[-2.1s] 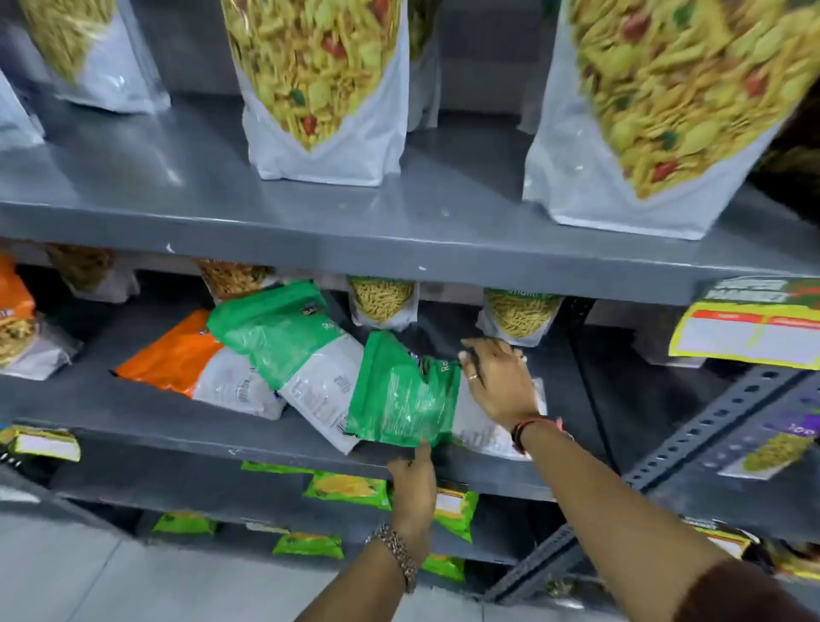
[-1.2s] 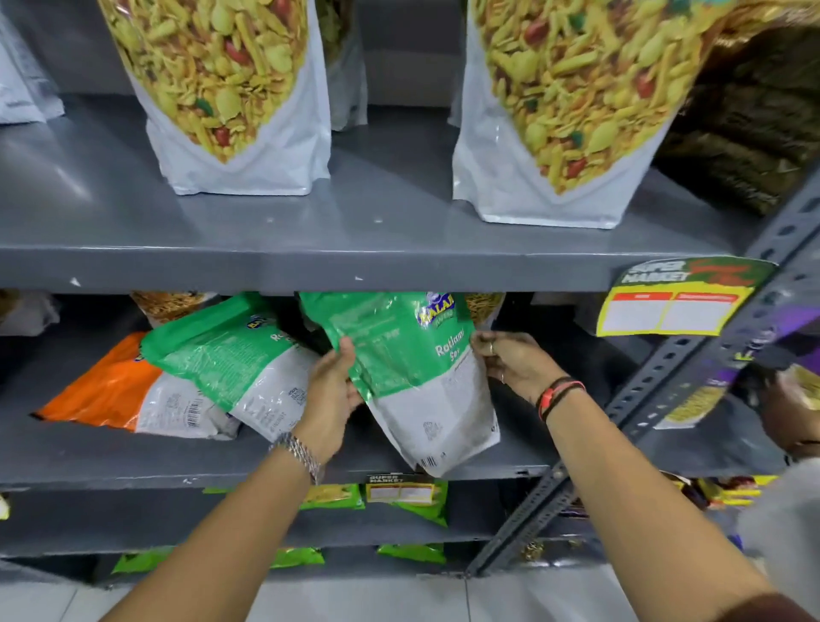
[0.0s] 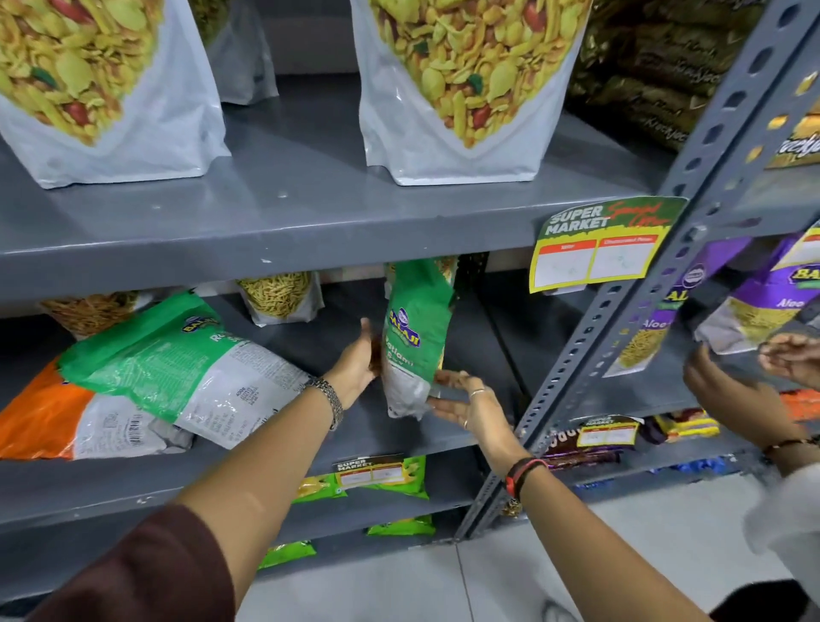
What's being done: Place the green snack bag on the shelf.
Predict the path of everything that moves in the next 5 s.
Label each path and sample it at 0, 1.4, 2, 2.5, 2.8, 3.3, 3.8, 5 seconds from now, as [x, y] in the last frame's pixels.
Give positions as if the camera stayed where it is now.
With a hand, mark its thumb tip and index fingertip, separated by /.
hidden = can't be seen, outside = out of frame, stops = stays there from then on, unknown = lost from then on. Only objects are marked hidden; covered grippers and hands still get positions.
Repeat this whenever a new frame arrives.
green Balaji snack bag: [415, 336] [436, 329] stops
green Balaji snack bag: [186, 369] [186, 369] [198, 385] [201, 382] [209, 355] [234, 354] [232, 367] [213, 354]
left hand: [372, 318]/[401, 336] [335, 366]/[345, 361] [189, 422]/[218, 424] [182, 390]/[214, 389] [166, 332]/[193, 338] [194, 362]/[204, 361] [225, 355]/[244, 364] [182, 386]/[218, 371]
right hand: [458, 376]/[432, 381] [457, 391]/[441, 383] [274, 340]/[283, 357] [304, 365]/[282, 361] [299, 345]/[281, 336] [313, 343]/[293, 353] [312, 375]/[279, 406] [298, 366]/[283, 358]

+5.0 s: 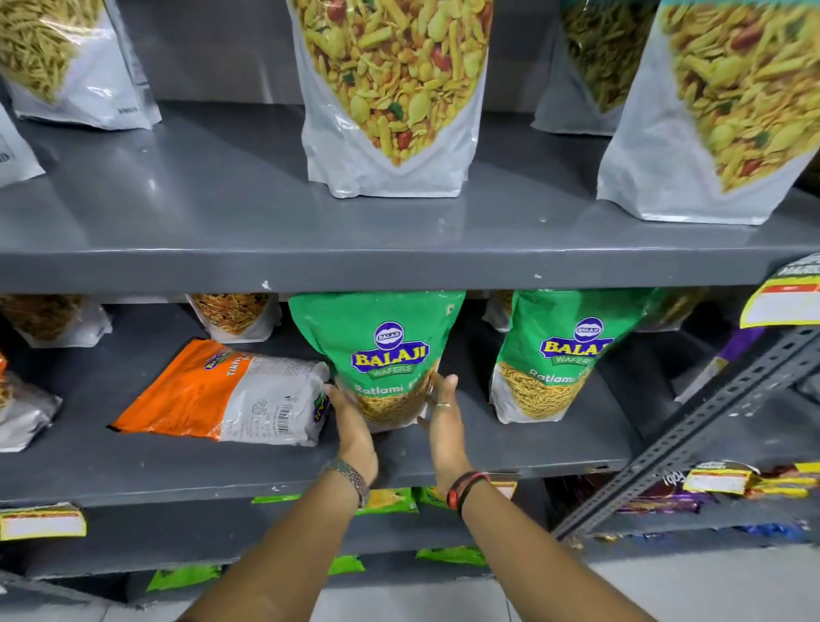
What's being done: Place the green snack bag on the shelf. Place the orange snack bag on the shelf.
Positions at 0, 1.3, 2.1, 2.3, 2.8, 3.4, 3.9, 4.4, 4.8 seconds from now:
green Balaji snack bag: [382, 355] [404, 355] stops
orange Balaji snack bag: [224, 396] [230, 395] [167, 362] [193, 361] [187, 374] [192, 372] [200, 362] [227, 356] [227, 356]
left hand: [330, 382]/[350, 372] [196, 431]/[219, 440] [89, 349]/[105, 363] [73, 371]/[126, 380] [158, 378]/[203, 395] [131, 445]/[146, 417] [119, 391]/[168, 375] [97, 425]/[128, 411] outside
right hand: [448, 375]/[421, 366] [280, 356]/[295, 357] [253, 379]/[234, 378] [258, 363]/[247, 369] [214, 409]/[190, 440] [265, 336]/[257, 351] [272, 367]/[265, 366] [279, 431]/[274, 434] [103, 445]/[112, 436]

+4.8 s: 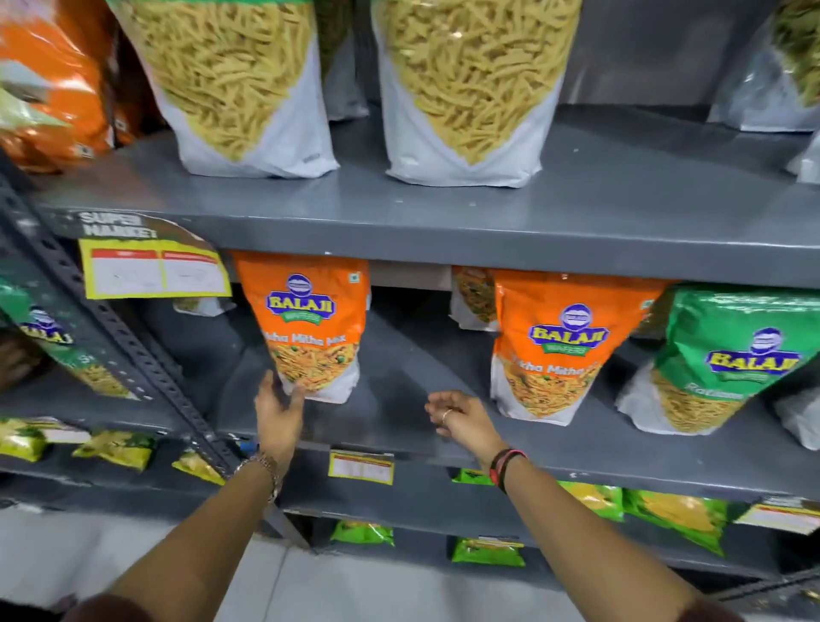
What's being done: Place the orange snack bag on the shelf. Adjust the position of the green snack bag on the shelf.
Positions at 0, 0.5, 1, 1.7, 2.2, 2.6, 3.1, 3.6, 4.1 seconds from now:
green Balaji snack bag: [724, 362] [724, 362] [724, 362] [724, 362] [724, 362] [724, 362] [724, 362] [698, 357] [696, 358]
orange Balaji snack bag: [561, 344] [561, 344] [561, 344] [555, 343] [496, 341] stops
left hand: [305, 384]/[287, 371] [295, 380]/[283, 357] [293, 379]/[276, 365] [497, 415]/[502, 384] [453, 393]/[463, 371] [437, 408]/[439, 395] [631, 408]/[611, 403] [648, 387]/[637, 388] [649, 400]/[628, 405]
right hand: [436, 410]/[430, 403] [333, 377]/[349, 357] [361, 383]/[379, 369] [558, 406]/[575, 381] [509, 397]/[521, 380] [567, 431]/[563, 407] [751, 426]/[750, 410] [728, 414]/[708, 399] [770, 429]/[742, 418]

